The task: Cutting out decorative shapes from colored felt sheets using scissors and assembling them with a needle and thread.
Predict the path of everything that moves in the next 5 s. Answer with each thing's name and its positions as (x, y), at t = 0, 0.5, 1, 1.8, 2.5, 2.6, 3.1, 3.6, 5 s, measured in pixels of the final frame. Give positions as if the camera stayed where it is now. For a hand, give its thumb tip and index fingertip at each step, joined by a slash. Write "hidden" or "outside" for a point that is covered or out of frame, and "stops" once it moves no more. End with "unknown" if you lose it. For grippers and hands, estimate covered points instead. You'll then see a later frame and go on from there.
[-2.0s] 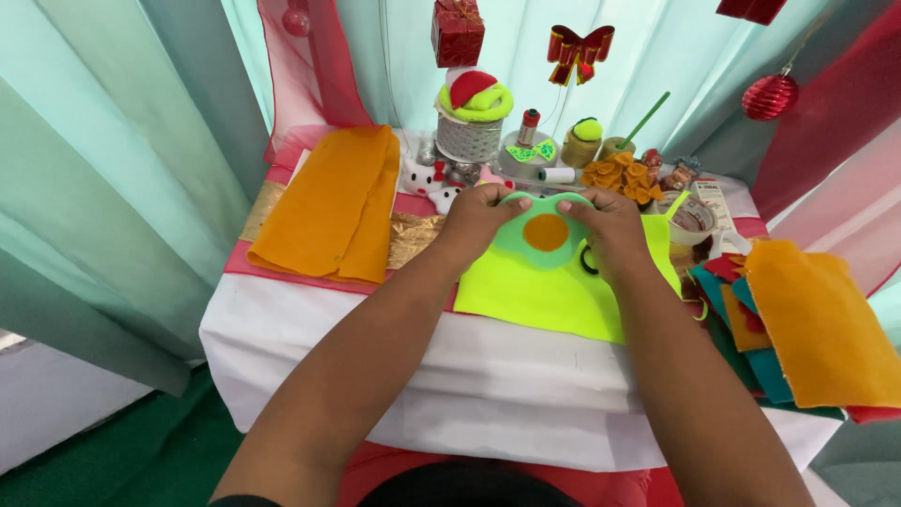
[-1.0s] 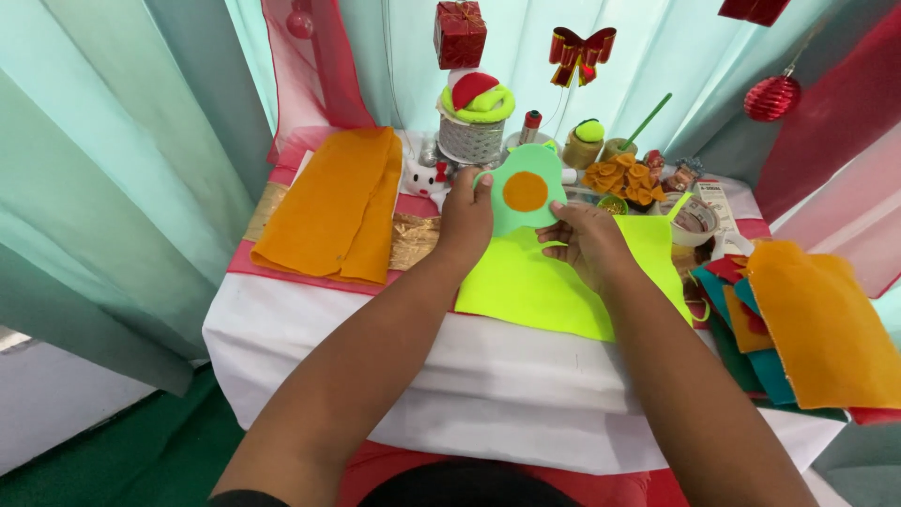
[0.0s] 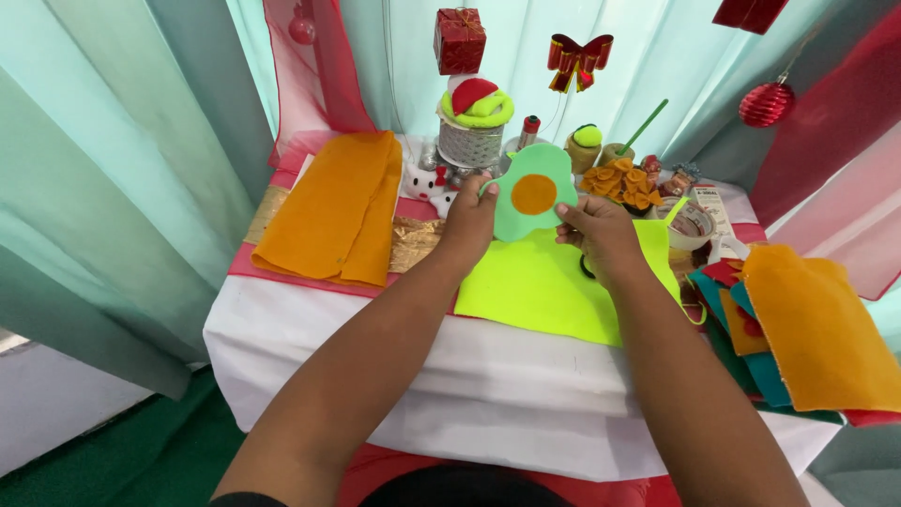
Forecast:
mint green felt flower with orange center: (534, 194) (524, 217) (529, 223) (537, 229) (505, 201) (512, 210) (520, 230) (523, 237) (516, 225)
left hand: (487, 183)/(494, 186) (526, 195)/(520, 187) (530, 200)/(529, 192) (534, 209)/(536, 200) (492, 176)/(492, 171) (498, 182)/(495, 176) (515, 202)/(518, 192) (516, 209)/(518, 202) (507, 196)/(506, 188)
right hand: (562, 208)/(565, 218) (550, 220)/(555, 213) (574, 200)/(569, 198) (618, 177)/(617, 178) (677, 162)/(652, 203) (660, 173)/(652, 171) (631, 227)/(641, 210) (623, 234)/(629, 235) (610, 245)/(612, 255)

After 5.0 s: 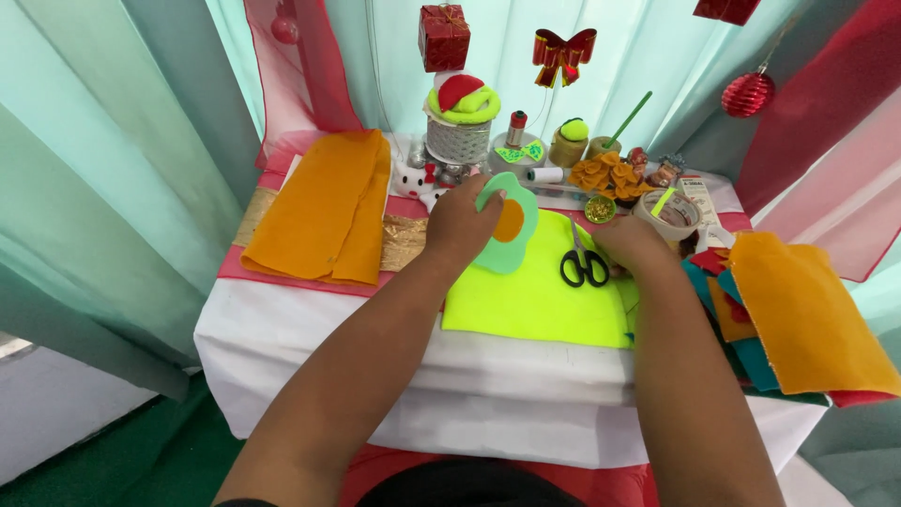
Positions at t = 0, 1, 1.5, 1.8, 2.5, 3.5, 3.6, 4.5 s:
mint green felt flower with orange center: (507, 221) (473, 174) (502, 172) (502, 162) (477, 168) (501, 257) stops
white thread spool: (546, 175) (546, 175) (546, 175) (546, 175) (558, 153) (649, 138) (637, 139) (533, 186)
left hand: (497, 193)/(496, 185) (445, 156)/(448, 149) (481, 144)/(483, 139) (490, 134)/(488, 125) (461, 145)/(461, 142) (503, 235)/(502, 227) (500, 236)/(500, 231) (528, 207)/(537, 162)
right hand: (600, 239)/(603, 249) (565, 231)/(571, 227) (564, 234)/(567, 230) (564, 233)/(569, 225) (559, 169)/(567, 150) (657, 145)/(629, 155) (640, 148)/(616, 155) (537, 194)/(555, 210)

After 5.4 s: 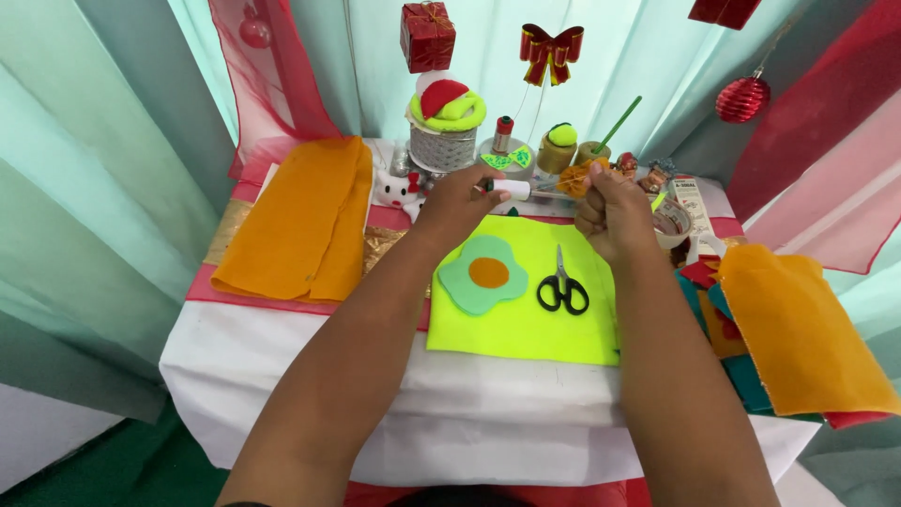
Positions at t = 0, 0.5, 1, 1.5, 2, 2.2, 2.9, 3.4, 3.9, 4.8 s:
white thread spool: (510, 189) (498, 175) (422, 148) (505, 186) (510, 183) (509, 184) (425, 146) (514, 228) (509, 235) (509, 235)
left hand: (503, 193)/(504, 177) (494, 178)/(493, 165) (394, 138)/(408, 136) (494, 173)/(494, 173) (501, 175)/(497, 170) (498, 173)/(495, 171) (403, 135)/(411, 140) (506, 212)/(513, 193) (529, 206)/(542, 196) (484, 176)/(492, 179)
right hand: (593, 165)/(589, 184) (689, 150)/(672, 169) (749, 153)/(726, 162) (716, 147)/(690, 156) (547, 182)/(542, 197) (599, 170)/(600, 183) (735, 172)/(709, 177) (585, 172)/(593, 183) (535, 194)/(542, 207) (614, 163)/(609, 179)

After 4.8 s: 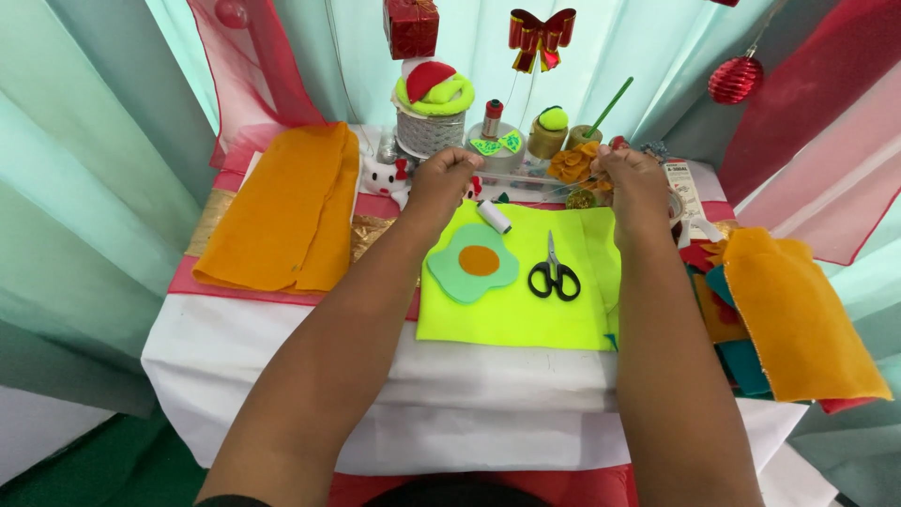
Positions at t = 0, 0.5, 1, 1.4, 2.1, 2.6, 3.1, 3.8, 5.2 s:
left hand: (473, 161)/(481, 164) (469, 160)/(481, 162) (506, 190)/(512, 193) (505, 208)/(511, 208) (504, 202)/(519, 171) (512, 172)/(525, 167) (526, 197)/(531, 202) (508, 180)/(511, 186) (490, 162)/(499, 161)
right hand: (605, 147)/(600, 163) (595, 154)/(623, 138) (517, 186)/(509, 194) (541, 172)/(537, 172) (542, 171)/(538, 170) (520, 181)/(514, 174) (551, 195)/(545, 194) (618, 251)/(624, 263) (494, 183)/(489, 189)

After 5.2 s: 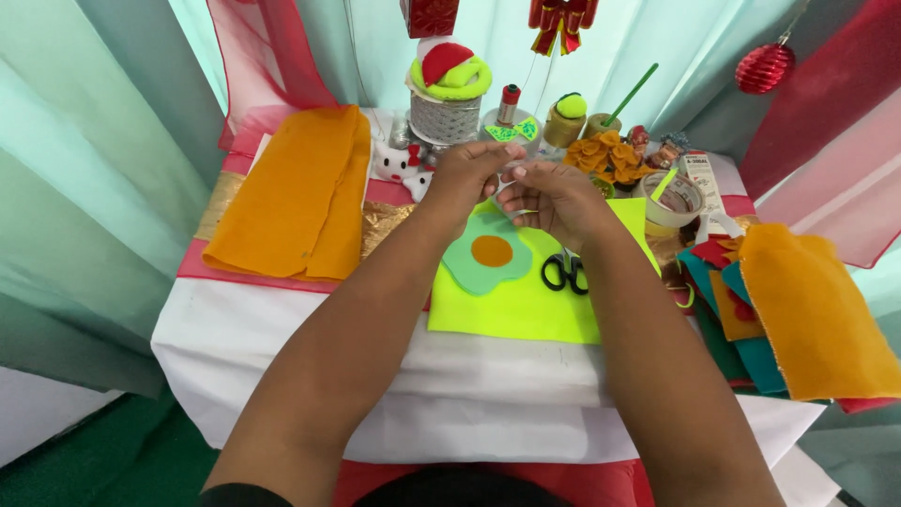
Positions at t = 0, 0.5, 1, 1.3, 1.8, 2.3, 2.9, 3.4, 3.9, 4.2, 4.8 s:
left hand: (511, 149)/(519, 147) (498, 137)/(507, 137) (503, 142)/(511, 143) (501, 141)/(507, 142) (499, 145)/(506, 145) (499, 146)/(505, 149) (500, 150)/(506, 151) (500, 147)/(504, 151) (501, 147)/(505, 151) (505, 147)/(510, 151) (516, 160)/(523, 165)
right hand: (514, 170)/(508, 177) (534, 168)/(527, 172) (519, 180)/(515, 176) (608, 135)/(606, 136) (727, 124)/(725, 121) (655, 157)/(648, 163) (591, 153)/(585, 151) (714, 138)/(714, 139) (735, 145)/(731, 151) (709, 148)/(729, 135) (539, 158)/(526, 154)

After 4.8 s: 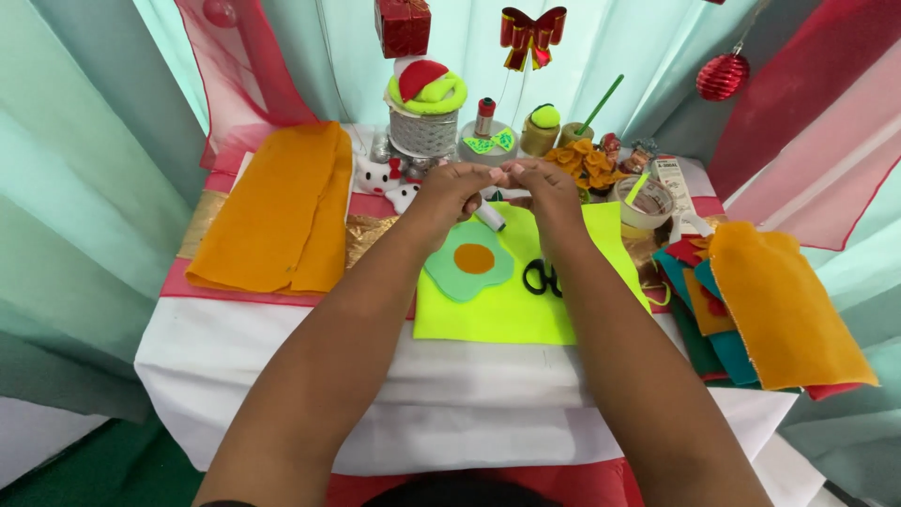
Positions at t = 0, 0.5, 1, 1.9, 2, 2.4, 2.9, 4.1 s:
black-handled scissors: (542, 272) (542, 272) (542, 272) (552, 236) (537, 219) (518, 202) (529, 181) (516, 181)
left hand: (496, 171)/(503, 176) (494, 171)/(499, 175) (485, 162)/(491, 163) (484, 163)/(487, 160) (480, 161)/(485, 159) (483, 156)/(487, 158) (484, 156)/(488, 156) (464, 145)/(462, 147)
right hand: (518, 169)/(506, 165) (520, 180)/(512, 169) (541, 239)/(558, 249) (533, 219)/(549, 220) (534, 203)/(535, 202) (505, 190)/(504, 173) (542, 158)/(530, 145) (523, 170)/(515, 168)

